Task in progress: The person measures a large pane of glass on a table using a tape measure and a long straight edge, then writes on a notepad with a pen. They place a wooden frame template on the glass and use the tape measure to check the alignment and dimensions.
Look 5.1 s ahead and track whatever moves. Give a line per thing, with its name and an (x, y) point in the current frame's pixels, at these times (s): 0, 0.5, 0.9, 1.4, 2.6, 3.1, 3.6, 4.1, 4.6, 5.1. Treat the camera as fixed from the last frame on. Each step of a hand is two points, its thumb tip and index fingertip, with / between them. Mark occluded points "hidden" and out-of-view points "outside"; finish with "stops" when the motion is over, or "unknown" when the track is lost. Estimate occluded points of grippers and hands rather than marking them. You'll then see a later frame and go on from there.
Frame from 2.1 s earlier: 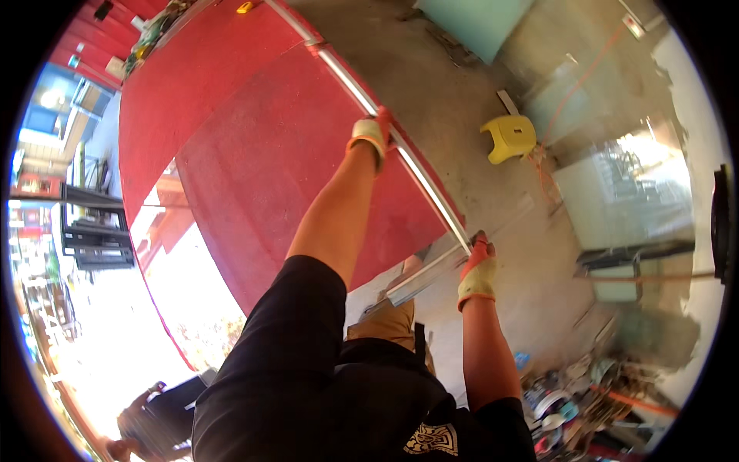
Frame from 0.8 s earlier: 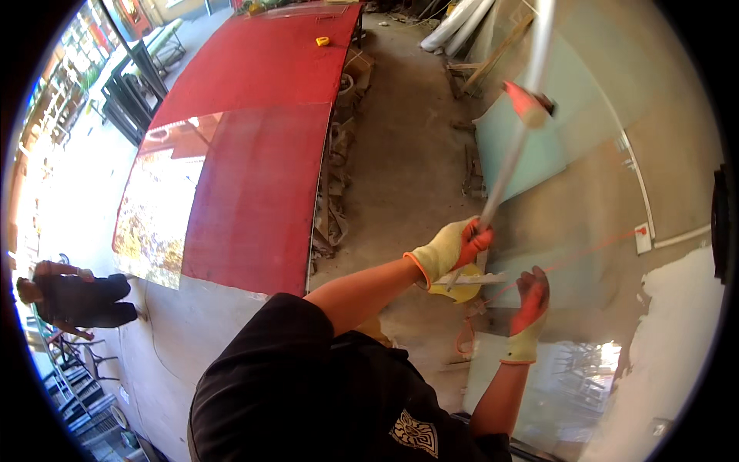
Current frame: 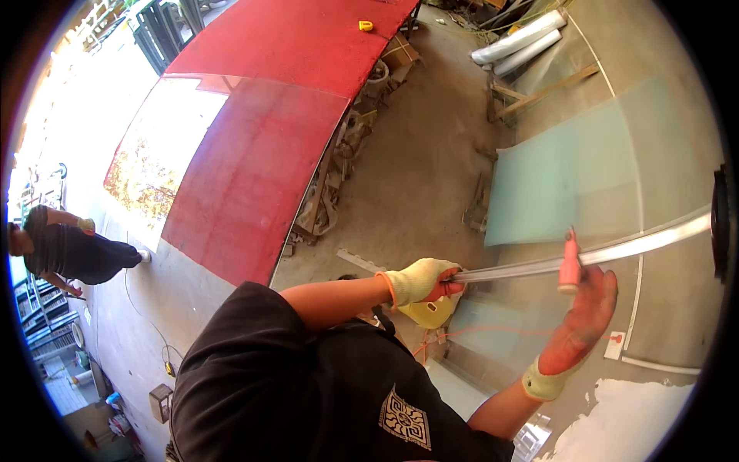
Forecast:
long metal T-shaped straight edge with red slider: (576, 261) (547, 166) (556, 179) (571, 202) (575, 279) hidden hidden hidden hidden hidden
large glass pane: (219, 173) (219, 173) (219, 173) (219, 173) (219, 173) (219, 173) (219, 173) (219, 173) (345, 202) (360, 208)
narrow glass strip: hidden hidden hidden hidden hidden hidden hidden hidden (381, 127) (392, 140)
left hand: (458, 287)/(456, 283) (451, 237)/(447, 236) (468, 227)/(466, 227) (491, 210)/(493, 205) (464, 199)/(456, 200) (466, 178)/(458, 181) (458, 201)/(455, 205) (433, 221)/(428, 221) (428, 223)/(434, 217) (438, 245)/(443, 237)
right hand: (587, 338)/(606, 263) (605, 253)/(606, 190) (632, 158)/(623, 130) (637, 183)/(628, 186) (590, 281)/(583, 282) (549, 220)/(545, 226) (527, 143)/(530, 149) (466, 137)/(460, 132) (451, 146)/(446, 136) (461, 169)/(462, 173)

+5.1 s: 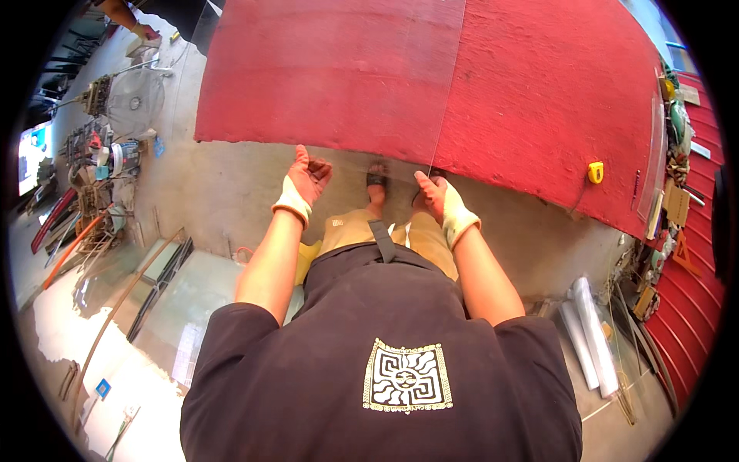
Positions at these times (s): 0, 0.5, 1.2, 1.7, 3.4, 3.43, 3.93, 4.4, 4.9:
large glass pane: (335, 46) (340, 5) outside outside stops
narrow glass strip: (432, 58) (445, 30) (523, 31) (608, 151) (674, 170) (673, 170) (674, 190) stops
left hand: (297, 146)/(316, 156) (330, 151)/(362, 159) (335, 150)/(362, 159) (422, 148)/(432, 160) (626, 176)/(620, 170) (623, 176)/(616, 169) (628, 191)/(625, 178) (623, 184)/(620, 171) (617, 186)/(625, 164)
right hand: (417, 174)/(418, 182) (405, 164)/(387, 166) (474, 219)/(460, 217) (562, 246)/(548, 238) (627, 235)/(623, 230) (627, 234)/(621, 231) (616, 250)/(607, 251) (654, 240)/(650, 239) (651, 236)/(648, 233)

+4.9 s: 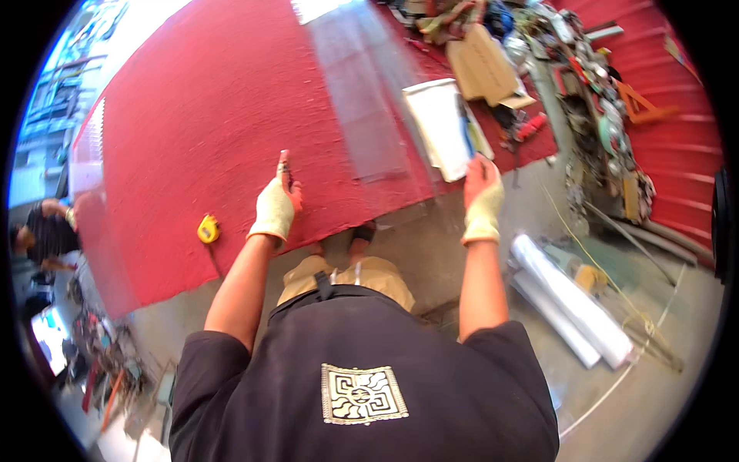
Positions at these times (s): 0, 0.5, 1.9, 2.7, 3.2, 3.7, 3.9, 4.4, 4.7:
purple glass cutter: (285, 179) (224, 215) (263, 253) (288, 173) stops
red pen: (426, 50) (426, 50) (426, 50) (426, 50) (418, 46) (428, 53) (462, 96) (478, 121) (465, 148)
left hand: (295, 185)/(281, 151) (231, 227)/(232, 218) (270, 252)/(270, 244) (290, 185)/(283, 173) (288, 181)/(285, 175) stops
right hand: (478, 162)/(477, 158) (436, 197)/(439, 189) (454, 222)/(458, 214) (470, 138)/(476, 139) (429, 62)/(438, 58) (426, 70)/(434, 77) (450, 103)/(451, 113) (461, 120)/(456, 122) (449, 151)/(445, 152)

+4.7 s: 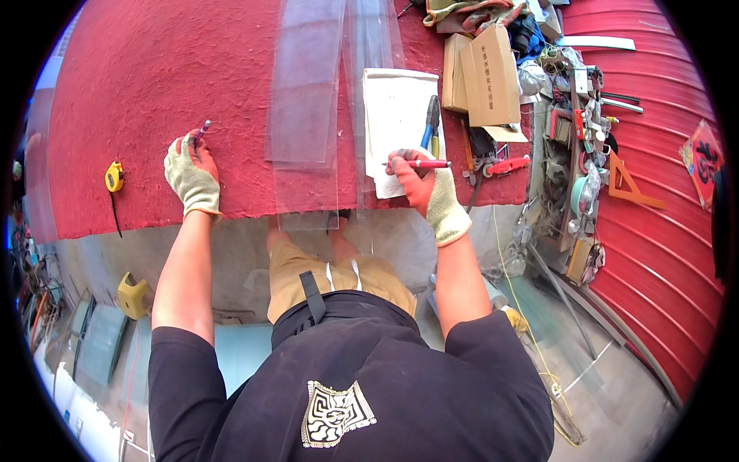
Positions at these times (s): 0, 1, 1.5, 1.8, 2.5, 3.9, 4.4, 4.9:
purple glass cutter: (201, 134) (202, 134) (202, 134) (201, 133) (201, 133) (168, 167) (210, 305) (159, 255)
red pen: (418, 164) (446, 139) (446, 139) (443, 140) (440, 141) (238, 119) (242, 113) (237, 125)
left hand: (198, 140)/(195, 132) (199, 141)/(197, 132) (199, 141)/(197, 132) (199, 141)/(196, 131) (199, 141)/(196, 131) (163, 176)/(166, 161) (210, 298)/(215, 298) (162, 253)/(171, 249)
right hand: (396, 160)/(392, 159) (423, 128)/(420, 132) (423, 127)/(420, 131) (420, 130)/(417, 130) (419, 130)/(417, 131) (233, 144)/(258, 142) (244, 131)/(264, 122) (206, 262)/(221, 255)

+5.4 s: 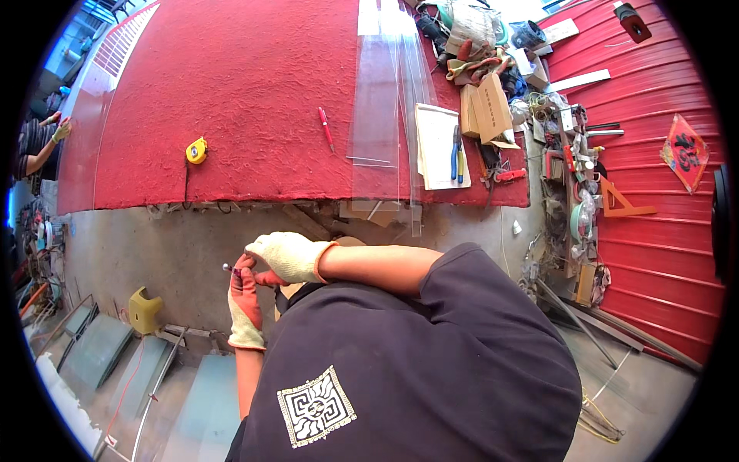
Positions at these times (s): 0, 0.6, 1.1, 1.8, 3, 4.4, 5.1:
purple glass cutter: (237, 273) (282, 285) (267, 286) (242, 245) (142, 250) (108, 258) (127, 266)
left hand: (245, 269)/(247, 256) (299, 279)/(287, 255) (278, 289)/(267, 271) (211, 346)/(208, 338) (165, 388)/(172, 386) (204, 323)/(217, 316) (270, 372)/(290, 375)
right hand: (261, 281)/(252, 252) (298, 294)/(282, 292) (276, 298)/(266, 298) (248, 255)/(248, 255) (142, 256)/(148, 254) (111, 261)/(114, 254) (131, 268)/(133, 261)

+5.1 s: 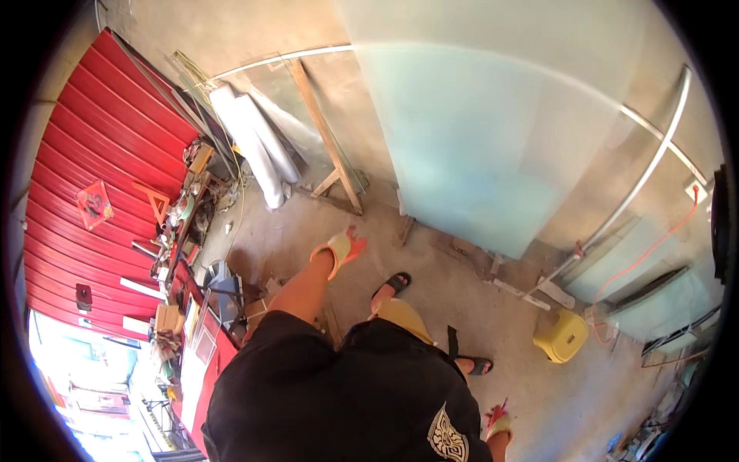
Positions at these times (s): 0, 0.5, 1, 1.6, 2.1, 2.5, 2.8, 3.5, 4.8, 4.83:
purple glass cutter: (502, 408) (457, 381) (403, 346) (386, 341) (387, 338) (368, 320) (375, 339) (511, 454) hidden hidden
wooden triangular frame template: (329, 144) (329, 144) (334, 154) (332, 185) (349, 212) (371, 257) (380, 277) (596, 398) outside outside
left hand: (362, 246)/(355, 232) (322, 112)/(307, 113) (320, 92)/(312, 94) (296, 125)/(293, 124) (263, 96)/(270, 88) (236, 88)/(278, 66) (224, 129)/(299, 93) unknown
right hand: (497, 404)/(491, 408) (453, 373)/(452, 376) (396, 343)/(390, 356) (376, 343)/(374, 348) (376, 337)/(375, 341) (346, 319)/(377, 321) (354, 337)/(391, 345) (515, 449)/(525, 459) unknown

